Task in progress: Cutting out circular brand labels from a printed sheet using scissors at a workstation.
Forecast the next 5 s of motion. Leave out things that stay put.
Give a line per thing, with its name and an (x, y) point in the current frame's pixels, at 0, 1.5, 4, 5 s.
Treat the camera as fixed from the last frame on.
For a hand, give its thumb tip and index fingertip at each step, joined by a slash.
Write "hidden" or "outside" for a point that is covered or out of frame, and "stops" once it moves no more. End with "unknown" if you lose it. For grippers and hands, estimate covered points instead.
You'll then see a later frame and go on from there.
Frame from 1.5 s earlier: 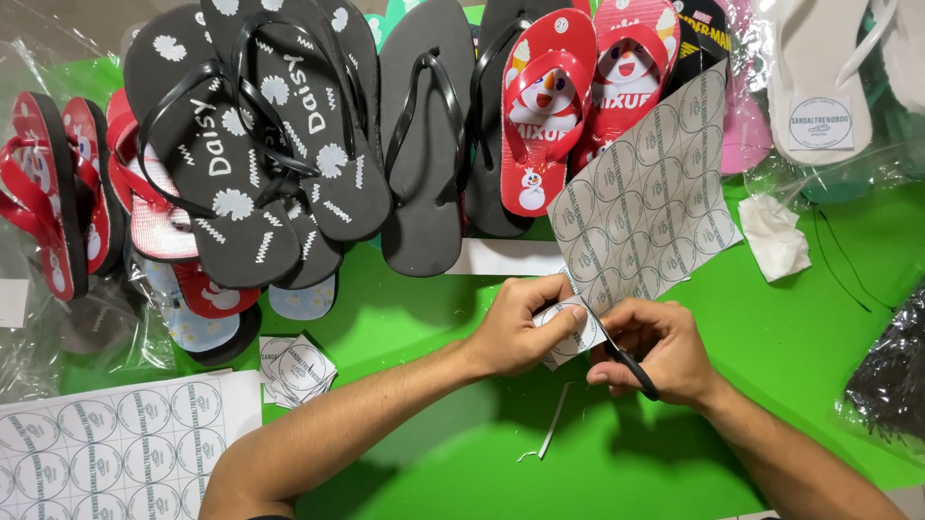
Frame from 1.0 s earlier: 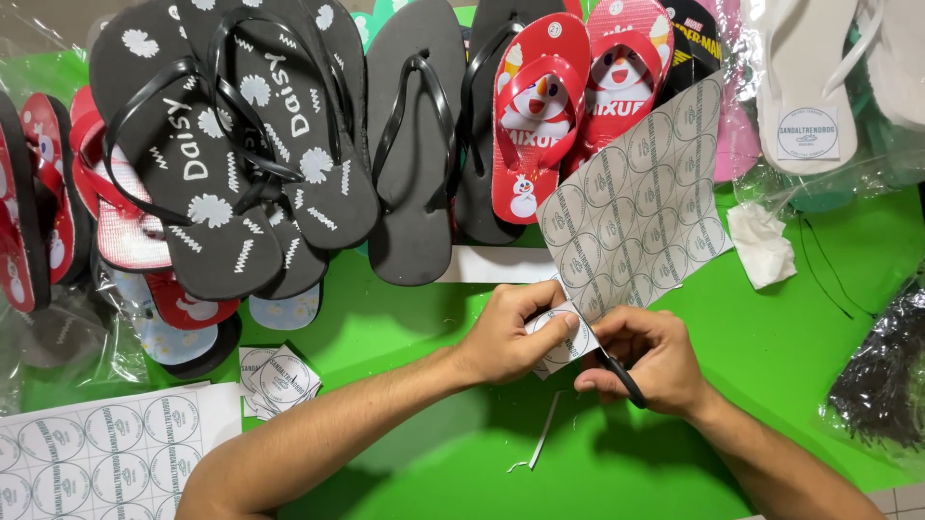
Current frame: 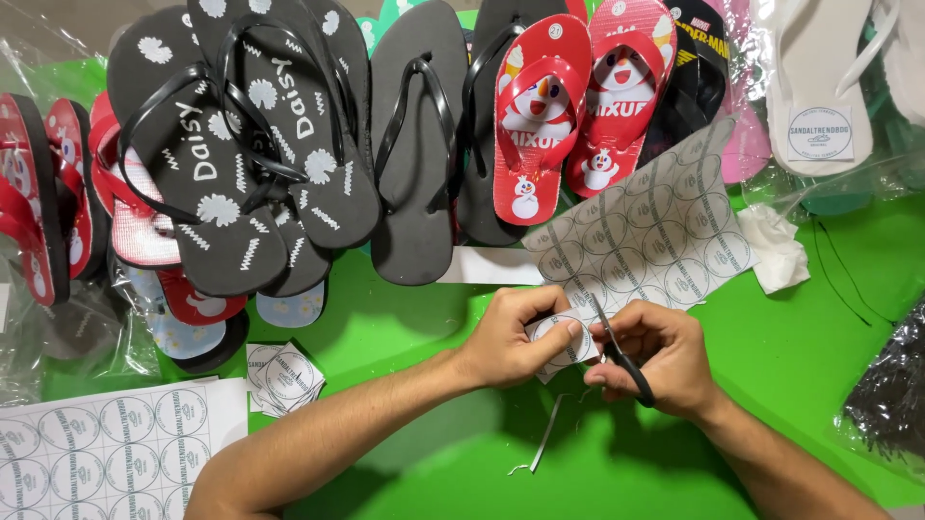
black-handled scissors: (616, 354) (647, 355) (632, 333) (650, 322)
printed sheet of circular labels: (643, 231) (685, 256) (512, 243) (461, 248)
small square label cutout: (562, 341) (520, 360) stops
left hand: (577, 320)/(561, 334) (576, 235)/(585, 226) outside (531, 315)/(561, 328)
right hand: (587, 380)/(596, 338) (608, 345)/(628, 317) (602, 357)/(586, 307) (607, 325)/(612, 284)

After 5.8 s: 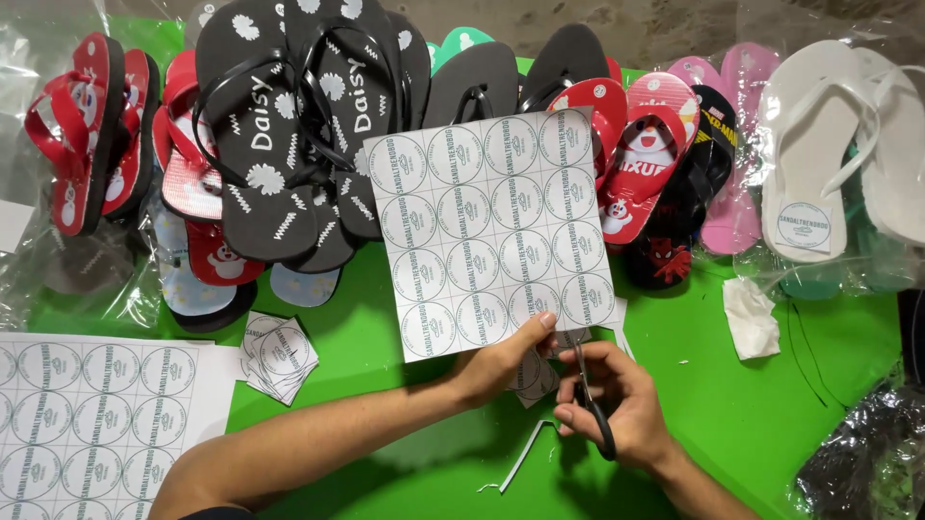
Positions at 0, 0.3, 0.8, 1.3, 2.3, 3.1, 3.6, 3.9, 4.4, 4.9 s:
printed sheet of circular labels: (491, 231) (493, 230) (494, 240) (495, 243) (491, 246) (489, 247) (491, 246) (496, 250) stops
left hand: (548, 314)/(550, 349) (551, 313)/(560, 351) (565, 324)/(561, 383) (568, 328)/(557, 377) (568, 329)/(555, 385) (564, 329)/(547, 382) (561, 329)/(551, 372) (571, 335)/(557, 394) (567, 335)/(572, 361) (562, 334)/(558, 360)
right hand: (555, 411)/(564, 362) (556, 400)/(573, 347) (554, 395)/(574, 351) (556, 395)/(580, 356) (559, 398)/(582, 357) (561, 400)/(579, 358) (559, 400)/(579, 358) stops

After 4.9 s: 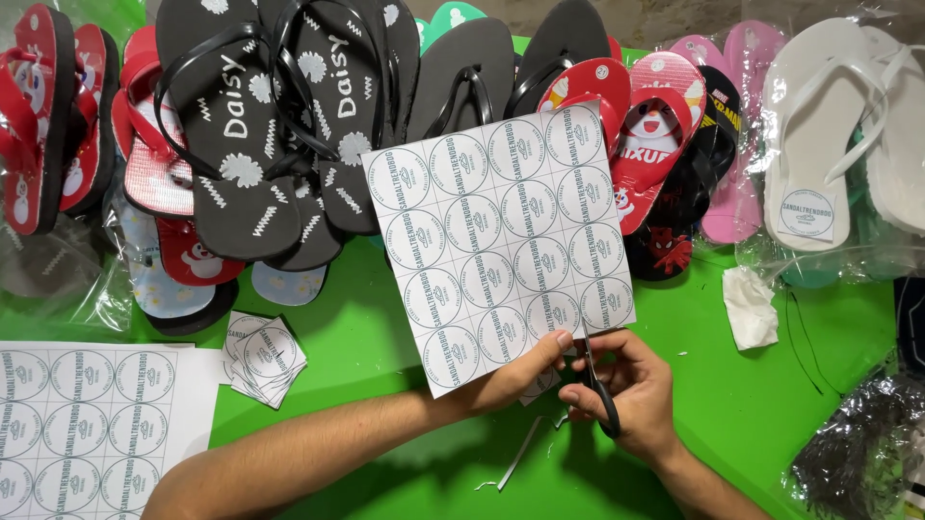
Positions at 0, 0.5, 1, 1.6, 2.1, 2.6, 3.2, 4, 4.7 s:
left hand: (566, 333)/(560, 359) (565, 336)/(557, 365) (567, 336)/(562, 358) (569, 339)/(582, 318) (571, 342)/(591, 324) (572, 342)/(590, 331) (568, 343)/(581, 332) (571, 344)/(583, 316) (572, 348)/(590, 319)

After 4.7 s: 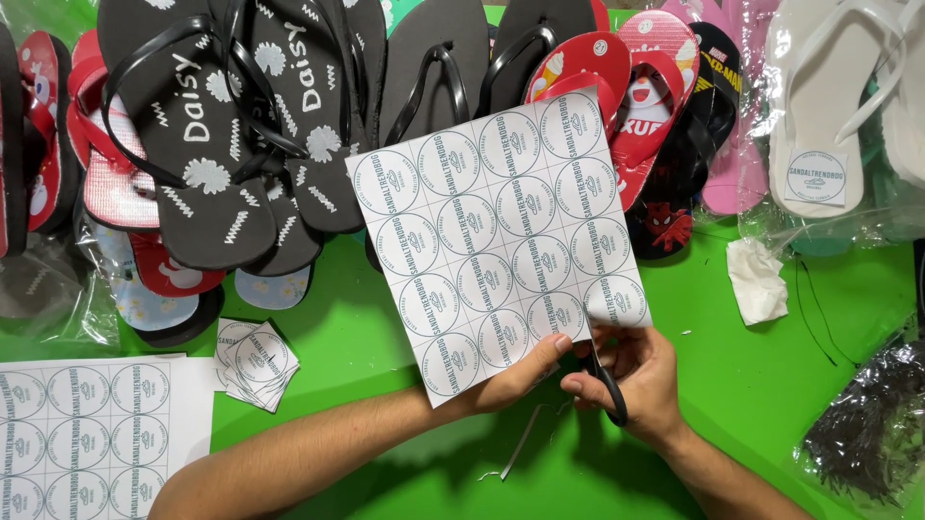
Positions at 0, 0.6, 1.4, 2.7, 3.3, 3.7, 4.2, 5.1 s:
printed sheet of circular labels: (497, 243) (497, 244) (500, 243) (502, 247) (502, 247) (508, 237) (514, 244) (518, 246)
left hand: (562, 338)/(582, 305) (563, 337)/(584, 302) (565, 338)/(582, 299) (567, 340)/(585, 303) (566, 342)/(584, 302) (559, 339)/(530, 375) (559, 341)/(569, 348) (560, 341)/(579, 322)

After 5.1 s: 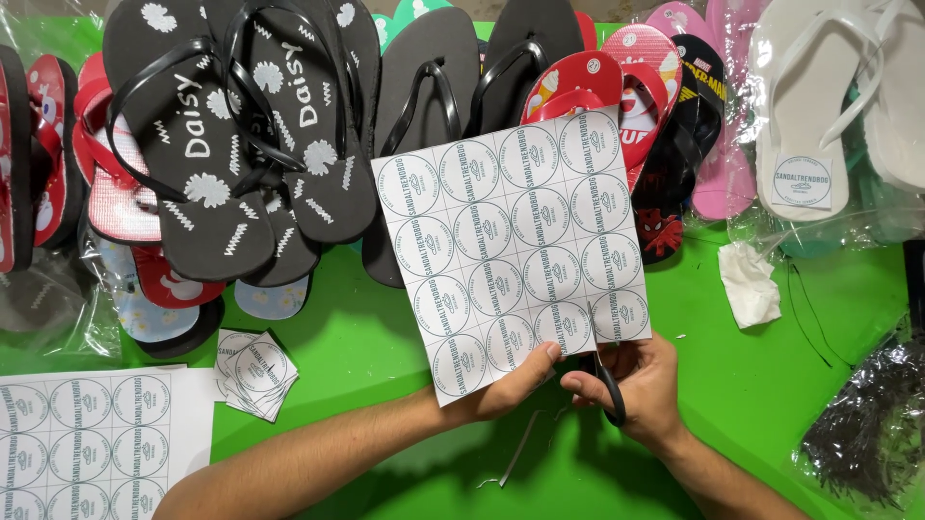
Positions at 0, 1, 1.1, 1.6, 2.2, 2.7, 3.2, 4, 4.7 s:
left hand: (554, 345)/(573, 326) (556, 346)/(579, 329) (556, 347)/(578, 327) (557, 348)/(579, 336) (555, 348)/(574, 317) (557, 345)/(582, 313) (535, 303)/(556, 279) (552, 344)/(577, 316) (550, 343)/(573, 310)
right hand: (566, 380)/(583, 334) (566, 377)/(588, 344) (567, 376)/(586, 343) (565, 376)/(587, 344) (568, 376)/(585, 343) (567, 380)/(587, 343) (566, 378)/(587, 360) (568, 377)/(593, 349) (567, 377)/(592, 358)

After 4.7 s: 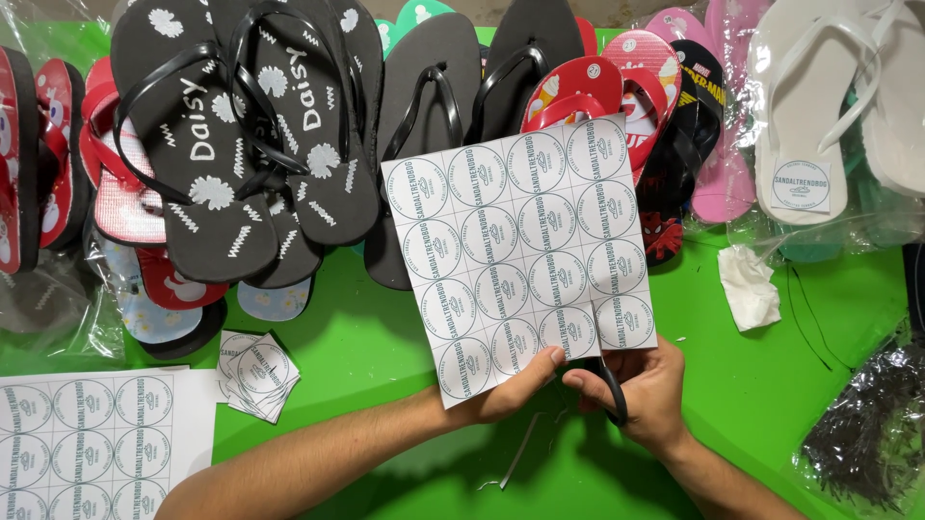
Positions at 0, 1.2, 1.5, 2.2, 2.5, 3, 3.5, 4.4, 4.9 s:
black-handled scissors: (604, 370) (599, 383) (645, 363) (646, 361) (615, 367) (620, 365) (590, 392) (586, 379) (585, 379)
printed sheet of circular labels: (519, 257) (468, 219) (502, 219) (568, 200) (546, 197) (562, 191) (553, 183) (561, 187) (565, 194)
left hand: (550, 343)/(573, 311) (521, 322)/(533, 293) (488, 344)/(491, 356) (527, 348)/(525, 301) (527, 305)/(528, 326) (542, 318)/(544, 341) (529, 303)/(520, 313) (545, 323)/(533, 307) (548, 327)/(533, 305)
right hand: (567, 378)/(592, 359) (570, 408)/(596, 326) (610, 365)/(639, 337) (608, 367)/(628, 298) (575, 378)/(586, 308) (581, 376)/(603, 307) (561, 415)/(561, 363) (555, 392)/(570, 340) (553, 390)/(563, 336)

